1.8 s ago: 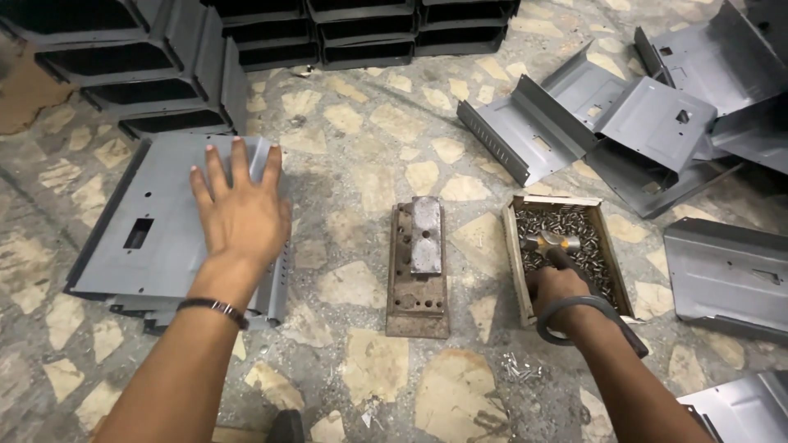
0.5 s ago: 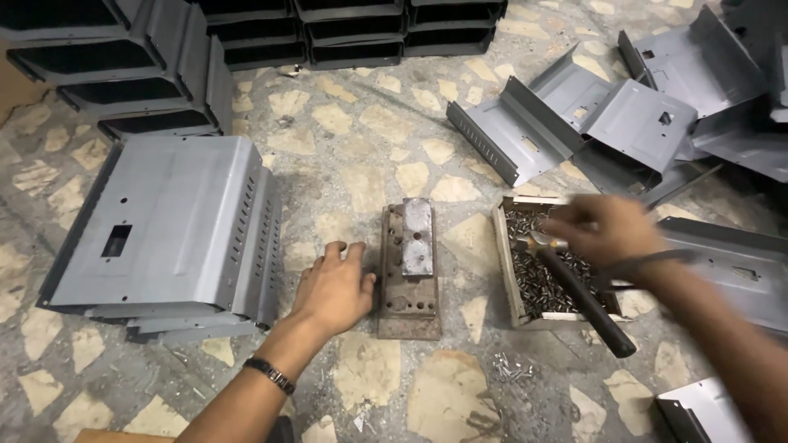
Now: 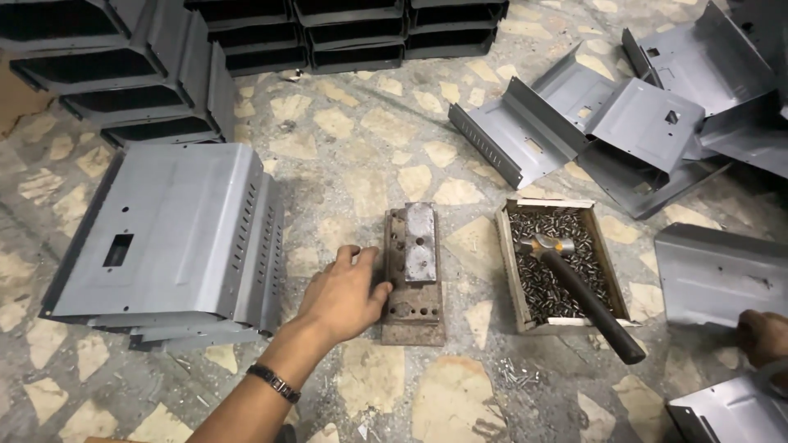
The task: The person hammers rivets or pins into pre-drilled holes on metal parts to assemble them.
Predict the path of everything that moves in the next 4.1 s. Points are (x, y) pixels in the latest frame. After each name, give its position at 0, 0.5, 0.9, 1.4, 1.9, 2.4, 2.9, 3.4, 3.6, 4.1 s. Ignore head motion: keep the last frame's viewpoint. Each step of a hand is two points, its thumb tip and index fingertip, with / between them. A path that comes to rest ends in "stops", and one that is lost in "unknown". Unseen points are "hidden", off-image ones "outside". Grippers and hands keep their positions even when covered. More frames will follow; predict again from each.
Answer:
hammer with black handle: (584, 295) (584, 295) (584, 295) (584, 295) (584, 295) (584, 295) (570, 235) (463, 257) (524, 260) (564, 264)
gray metal cover panel: (726, 242) (703, 191) (441, 249) (450, 266) (452, 265) (454, 265) (451, 261) stops
left hand: (385, 288)/(370, 251) (435, 222)/(428, 189) (392, 225)/(383, 230) (411, 241)/(401, 246) (413, 240)/(405, 246) (412, 240)/(404, 249) (404, 232)/(399, 244) stops

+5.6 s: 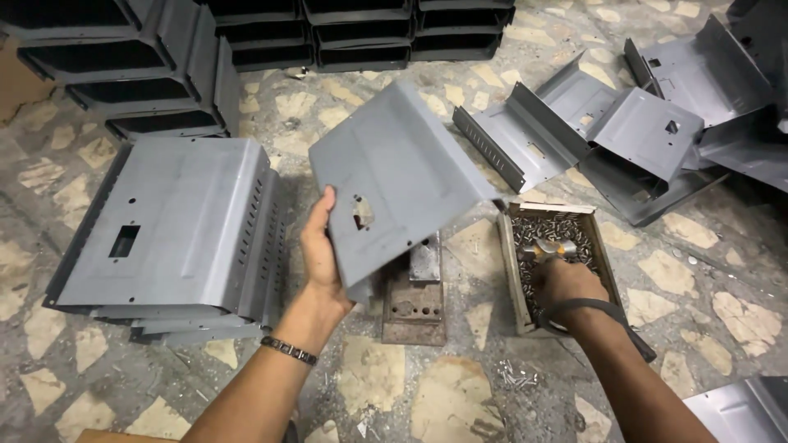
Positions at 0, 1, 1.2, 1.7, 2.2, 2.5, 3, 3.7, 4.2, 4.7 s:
gray metal cover panel: (396, 182) (393, 186) (442, 223) (402, 179) (380, 177) (387, 178) (436, 215) (438, 228) stops
left hand: (329, 190)/(370, 187) (333, 189)/(370, 194) (394, 214)/(401, 224) (352, 195)/(377, 216) (326, 193)/(351, 211) (333, 192)/(361, 210) (393, 217)/(391, 219) (407, 229)/(385, 223) stops
right hand: (540, 284)/(532, 280) (469, 239)/(460, 233) (517, 206)/(489, 232) (488, 230)/(474, 226) (433, 254)/(440, 250) (412, 273)/(419, 268) (528, 209)/(496, 234) (477, 232)/(495, 247) (478, 231)/(501, 246) (567, 285)/(584, 277)

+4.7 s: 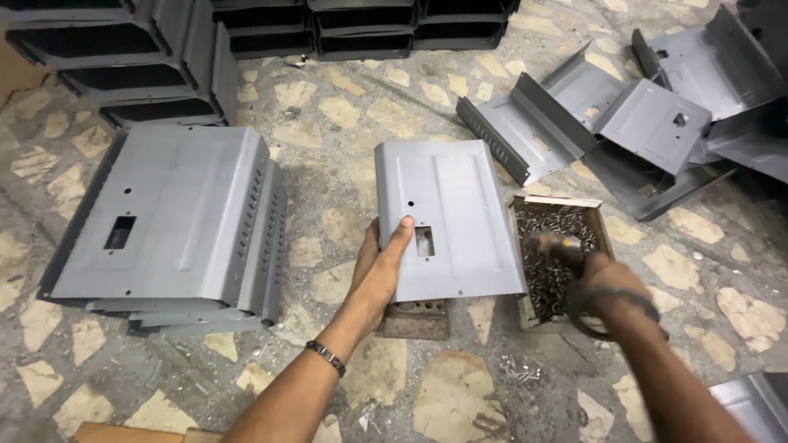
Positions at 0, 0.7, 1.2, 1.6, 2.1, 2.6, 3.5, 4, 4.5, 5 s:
hammer with black handle: (589, 271) (487, 264) (562, 194) (501, 260) (513, 247) (511, 268) (624, 308) stops
gray metal cover panel: (446, 219) (442, 219) (446, 224) (442, 225) (442, 230) (444, 231) (67, 164) (114, 204) (126, 203) (126, 203)
left hand: (409, 221)/(395, 217) (404, 219)/(395, 217) (405, 220)/(398, 220) (404, 222)/(397, 222) (406, 223)/(394, 222) (409, 226)/(393, 230) (209, 189)/(181, 163) (220, 222)/(194, 189) (311, 201)/(276, 163) (412, 328)/(395, 277)
right hand: (573, 278)/(590, 271) (465, 294)/(501, 307) (508, 240)/(523, 251) (490, 285)/(511, 295) (502, 273)/(516, 275) (494, 301)/(515, 307) (546, 269)/(540, 262) (534, 304)/(524, 292) (541, 277)/(535, 272) (447, 257)/(447, 249)

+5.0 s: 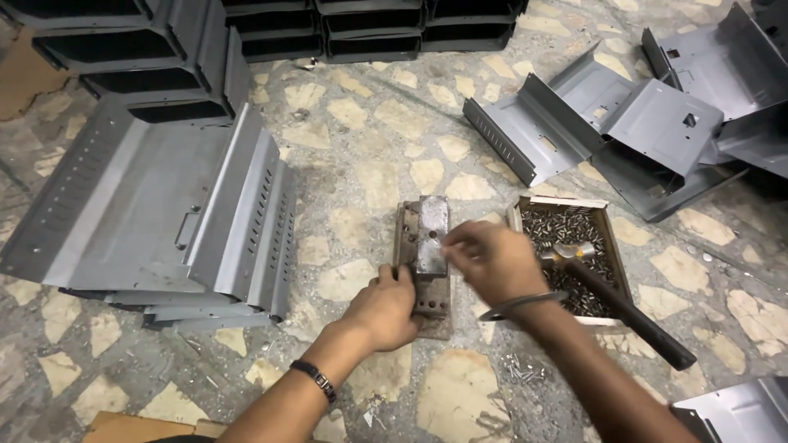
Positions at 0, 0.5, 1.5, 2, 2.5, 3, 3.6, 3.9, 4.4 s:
gray metal cover panel: (739, 411) (739, 411) (739, 411) (739, 411) hidden hidden (454, 236) stops
left hand: (414, 323)/(397, 272) (401, 325)/(396, 276) (396, 319)/(396, 271) (403, 311)/(398, 277) (404, 318)/(394, 270) (446, 180)/(426, 140) (414, 250)/(408, 271) stops
right hand: (449, 252)/(450, 245) (435, 261)/(432, 246) (433, 249)/(435, 241) (600, 266)/(596, 235) unknown

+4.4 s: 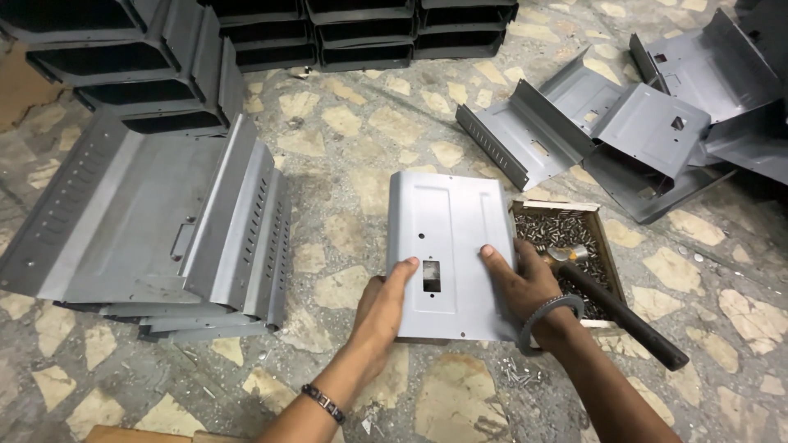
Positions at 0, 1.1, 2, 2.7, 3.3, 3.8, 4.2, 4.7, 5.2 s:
hammer with black handle: (613, 305) (482, 262) (476, 263) (575, 277) (593, 302) stops
gray metal cover panel: (453, 256) (454, 254) (452, 248) (447, 249) (367, 153) (363, 159) (377, 166) (388, 172) (445, 225)
left hand: (412, 262)/(409, 287) (406, 245)/(404, 277) (406, 244)/(399, 276) (415, 251)/(406, 270) (314, 191)/(348, 230) (311, 194)/(345, 232) (324, 197)/(359, 232) (338, 201)/(376, 227) (408, 229)/(409, 258)
right hand: (491, 248)/(505, 246) (479, 278)/(507, 285) (502, 261)/(523, 262) (571, 280)/(566, 264) (542, 288)/(542, 281) (441, 254)/(436, 248) (431, 261)/(435, 258) (460, 246)/(454, 237) (488, 231)/(504, 239)

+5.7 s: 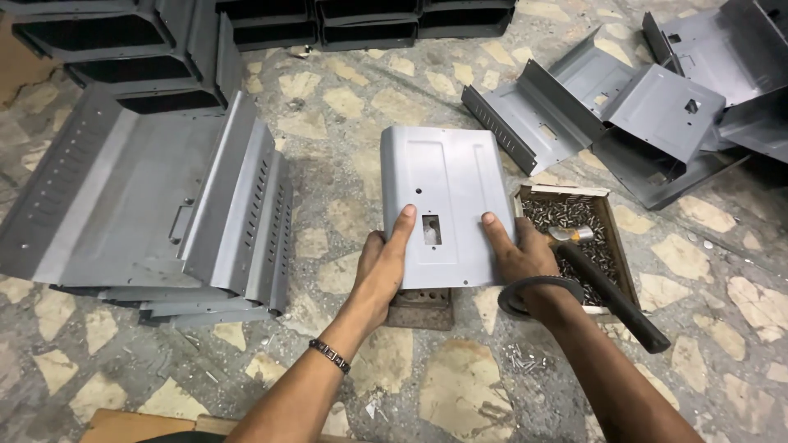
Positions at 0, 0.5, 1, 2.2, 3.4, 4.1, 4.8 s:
hammer with black handle: (606, 288) (606, 288) (606, 288) (606, 288) (588, 269) (476, 269) (565, 192)
right hand: (487, 218)/(508, 228) (489, 217)/(509, 230) (489, 216)/(513, 230) (486, 215)/(513, 226) (575, 273)/(594, 272) (463, 279)/(491, 302) (533, 236)/(546, 275)

